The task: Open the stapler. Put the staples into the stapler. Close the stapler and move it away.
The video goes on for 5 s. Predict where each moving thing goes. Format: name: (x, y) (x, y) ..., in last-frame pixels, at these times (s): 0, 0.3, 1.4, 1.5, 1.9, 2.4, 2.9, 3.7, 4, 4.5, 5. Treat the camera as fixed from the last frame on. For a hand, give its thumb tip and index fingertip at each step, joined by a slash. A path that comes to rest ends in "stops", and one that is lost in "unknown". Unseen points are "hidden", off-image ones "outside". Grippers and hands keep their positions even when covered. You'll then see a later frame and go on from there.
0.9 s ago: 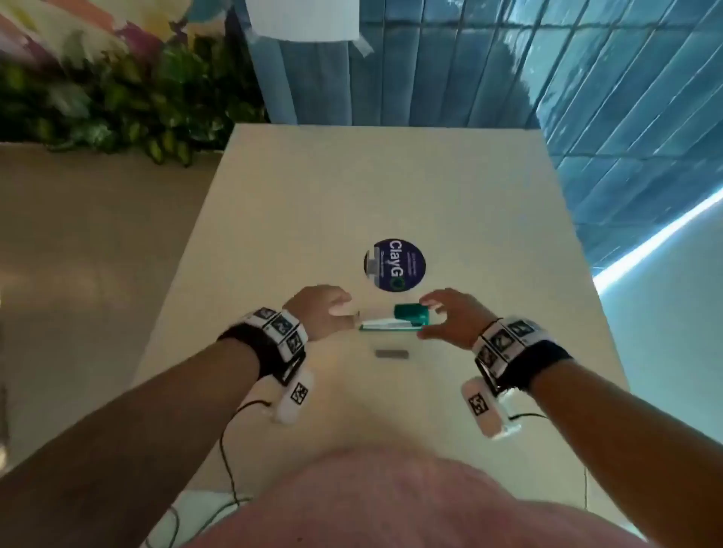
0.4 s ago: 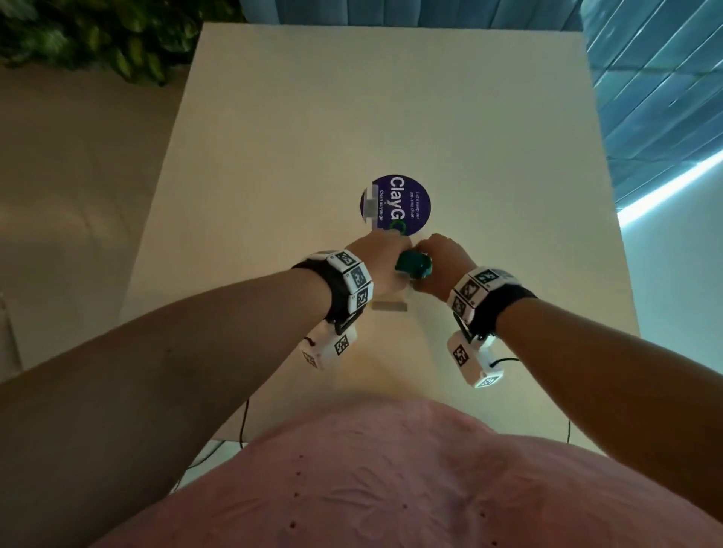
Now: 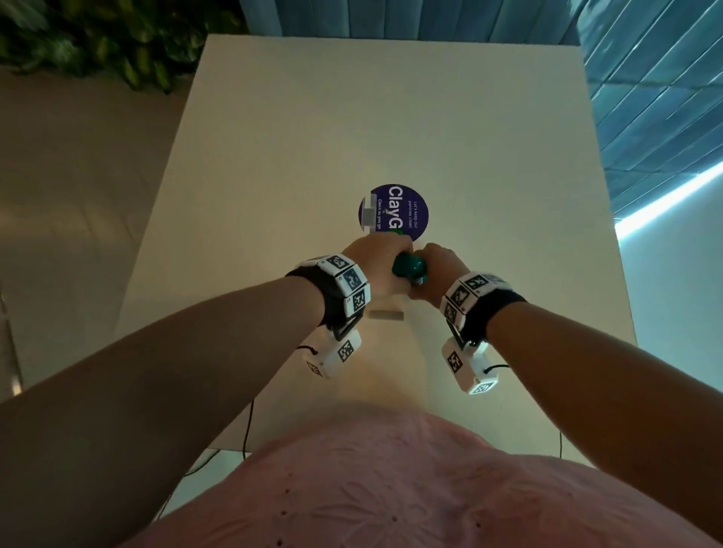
teal and white stapler: (401, 271) (387, 274) (367, 275) (368, 276) (367, 275) (366, 274) (365, 274) (367, 276) (367, 276) (401, 272) (403, 276)
left hand: (407, 287)/(406, 268) (362, 269)/(367, 245) (298, 286)/(299, 266) (298, 285)/(299, 266) (300, 286)/(300, 265) (298, 287)/(300, 265) (298, 287)/(299, 265) (297, 287)/(298, 261) (286, 277)/(291, 254) (402, 279)/(408, 258) (407, 282)/(415, 257)
right hand: (407, 292)/(411, 271) (407, 295)/(405, 272) (375, 331)/(369, 300) (375, 336)/(370, 310) (381, 296)/(378, 296) (389, 272)/(387, 270) (390, 272)/(389, 273) (410, 299)/(409, 260) (413, 297)/(412, 271) stops

